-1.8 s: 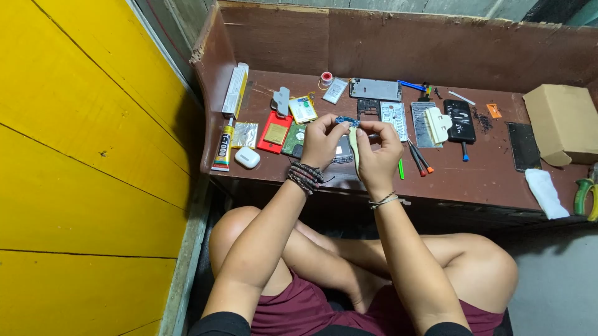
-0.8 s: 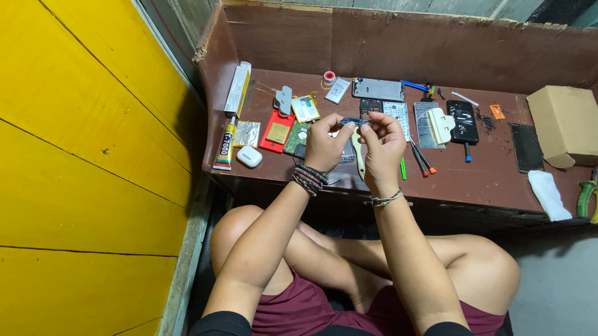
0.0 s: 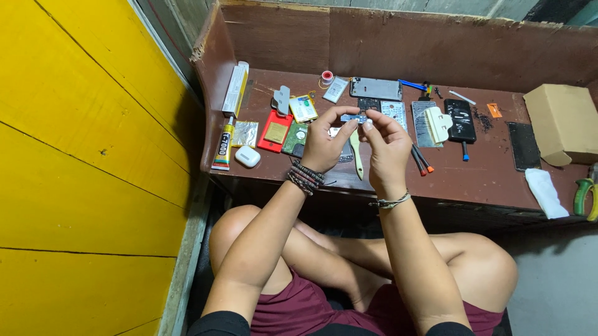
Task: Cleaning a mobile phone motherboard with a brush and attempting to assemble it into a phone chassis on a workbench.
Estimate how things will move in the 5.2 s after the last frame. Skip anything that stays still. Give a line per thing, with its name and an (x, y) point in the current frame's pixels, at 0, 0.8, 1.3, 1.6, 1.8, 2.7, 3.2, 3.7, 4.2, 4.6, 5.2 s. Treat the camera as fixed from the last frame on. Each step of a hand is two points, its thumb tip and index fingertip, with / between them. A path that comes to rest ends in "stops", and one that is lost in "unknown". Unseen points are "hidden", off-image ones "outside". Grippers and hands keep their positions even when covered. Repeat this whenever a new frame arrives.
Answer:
small blue circuit board: (353, 118) (355, 123) (353, 118) (354, 120) (356, 120) (355, 118) (360, 122) (362, 126) (362, 127) (362, 127) (359, 133)
left hand: (357, 121)/(360, 110) (357, 127)/(363, 117) (354, 121)/(359, 109) (356, 124)/(360, 112) (356, 124)/(358, 115) (349, 122)/(351, 118) (354, 125)/(357, 124) (362, 130)/(359, 130) (358, 131)/(359, 133) (357, 130)/(358, 133) (356, 136)/(358, 135)
right hand: (365, 125)/(370, 112) (363, 133)/(363, 129) (362, 124)/(368, 118) (368, 125)/(373, 113) (370, 123)/(377, 112) (366, 120)/(375, 108) (365, 124)/(375, 107) (368, 127)/(377, 107) (369, 129)/(376, 107) (368, 130)/(376, 109) (365, 134)/(370, 117)

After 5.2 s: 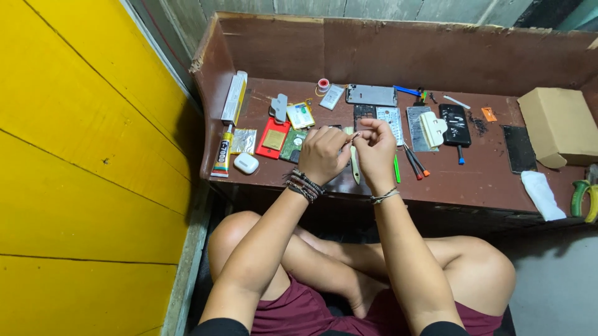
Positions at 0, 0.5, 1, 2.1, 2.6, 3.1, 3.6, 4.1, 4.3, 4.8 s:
small blue circuit board: (351, 137) (353, 140) (362, 137) (332, 118) (325, 121) (324, 121) (323, 121) (323, 124) (326, 127) (328, 129)
pale green cleaning brush: (354, 159) (354, 159) (354, 159) (354, 159) (358, 127) (359, 129) (358, 132) (363, 131) (369, 126) (395, 109)
left hand: (347, 141)/(349, 140) (352, 142)/(353, 143) (364, 139)/(363, 139) (334, 121)/(330, 121) (325, 123)/(317, 119) (323, 123)/(315, 118) (323, 123)/(314, 112) (324, 123)/(314, 117) (322, 121)/(316, 118) (324, 121)/(318, 120)
right hand: (357, 138)/(361, 121) (359, 143)/(361, 126) (365, 141)/(366, 126) (389, 148)/(391, 137) (357, 170)/(355, 160) (360, 169)/(361, 162) (360, 167)/(368, 166) (369, 161)/(372, 153) (374, 153)/(374, 151) (396, 133)/(397, 133)

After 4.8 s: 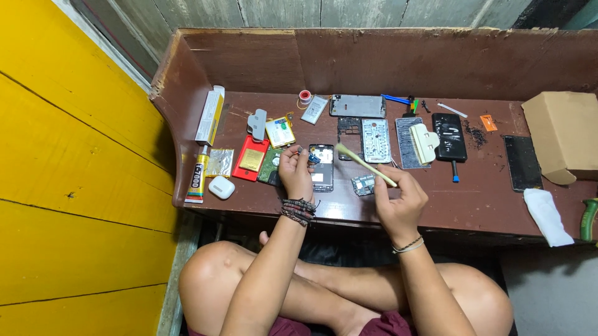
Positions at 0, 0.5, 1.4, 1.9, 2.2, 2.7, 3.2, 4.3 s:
small blue circuit board: (310, 158) (311, 159) (335, 159) (336, 162) stops
pale green cleaning brush: (364, 164) (361, 187) (384, 179) (375, 183) (387, 177) (378, 180) (373, 179) (382, 179)
left hand: (305, 150)/(299, 148) (306, 151)/(300, 149) (326, 157)/(320, 154) (333, 162)/(328, 162) stops
right hand: (378, 174)/(379, 174) (359, 181)/(363, 183) (377, 175)/(377, 170) (366, 180)/(365, 175) (379, 174)/(378, 168) (368, 176)/(366, 170) (367, 177)/(361, 171) (373, 178)/(370, 171)

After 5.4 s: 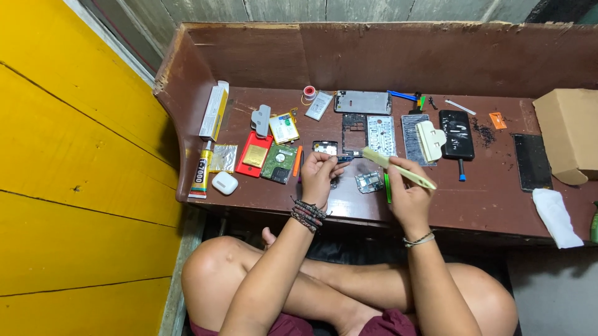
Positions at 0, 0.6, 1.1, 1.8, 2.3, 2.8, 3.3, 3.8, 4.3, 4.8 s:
pale green cleaning brush: (397, 169) (383, 173) (377, 173) (384, 174) (376, 176) (374, 177) (375, 178) (384, 178) (390, 176) (389, 179)
right hand: (391, 167)/(390, 160) (374, 173)/(373, 164) (369, 171)/(367, 164) (376, 172)/(373, 165) (368, 173)/(365, 166) (367, 176)/(363, 171) (369, 177)/(365, 170) (376, 175)/(370, 170) (384, 175)/(378, 170) (381, 177)/(376, 172)

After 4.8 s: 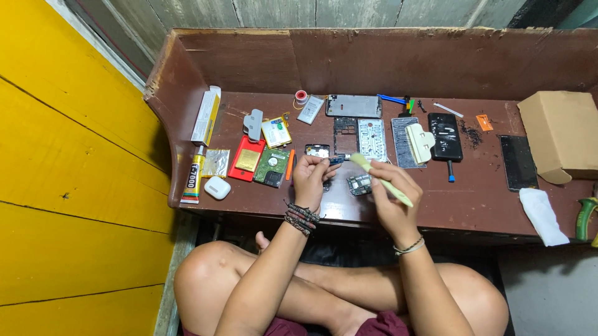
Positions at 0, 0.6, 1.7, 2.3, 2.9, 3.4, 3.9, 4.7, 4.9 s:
pale green cleaning brush: (381, 180) (362, 184) (379, 178) (382, 177) (364, 181) (369, 178) (374, 177) (373, 177) (385, 177)
right hand: (373, 178)/(368, 173) (355, 183)/(348, 180) (372, 177)/(366, 172) (377, 175)/(370, 169) (358, 181)/(353, 177) (366, 177)/(359, 174) (370, 175)/(363, 172) (366, 175)/(362, 171) (377, 174)/(374, 170)

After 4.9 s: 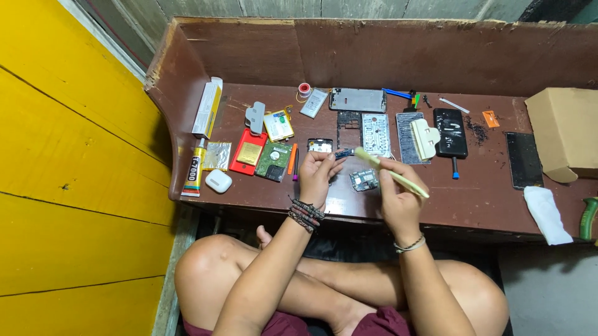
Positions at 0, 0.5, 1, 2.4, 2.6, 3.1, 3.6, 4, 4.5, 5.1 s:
small blue circuit board: (343, 154) (348, 154) (365, 169) (326, 154) (329, 156) (328, 156) (350, 164) (355, 166) (349, 167) (341, 161)
pale green cleaning brush: (391, 173) (381, 174) (389, 175) (368, 179) (372, 175) (381, 175) (374, 180) (378, 179) (372, 177) (369, 182)
left hand: (331, 155)/(329, 157) (335, 154)/(332, 155) (360, 171)/(355, 163) (326, 157)/(322, 157) (327, 158)/(324, 158) (326, 159)/(324, 158) (350, 166)/(349, 162) (355, 167)/(355, 165) (347, 161)/(350, 160) (333, 161)/(338, 157)
right hand: (382, 170)/(379, 166) (374, 172)/(371, 169) (377, 170)/(376, 175) (362, 175)/(355, 170) (367, 174)/(360, 168) (375, 170)/(368, 166) (361, 176)/(358, 177) (365, 175)/(361, 179) (365, 171)/(364, 169) (361, 176)/(357, 171)

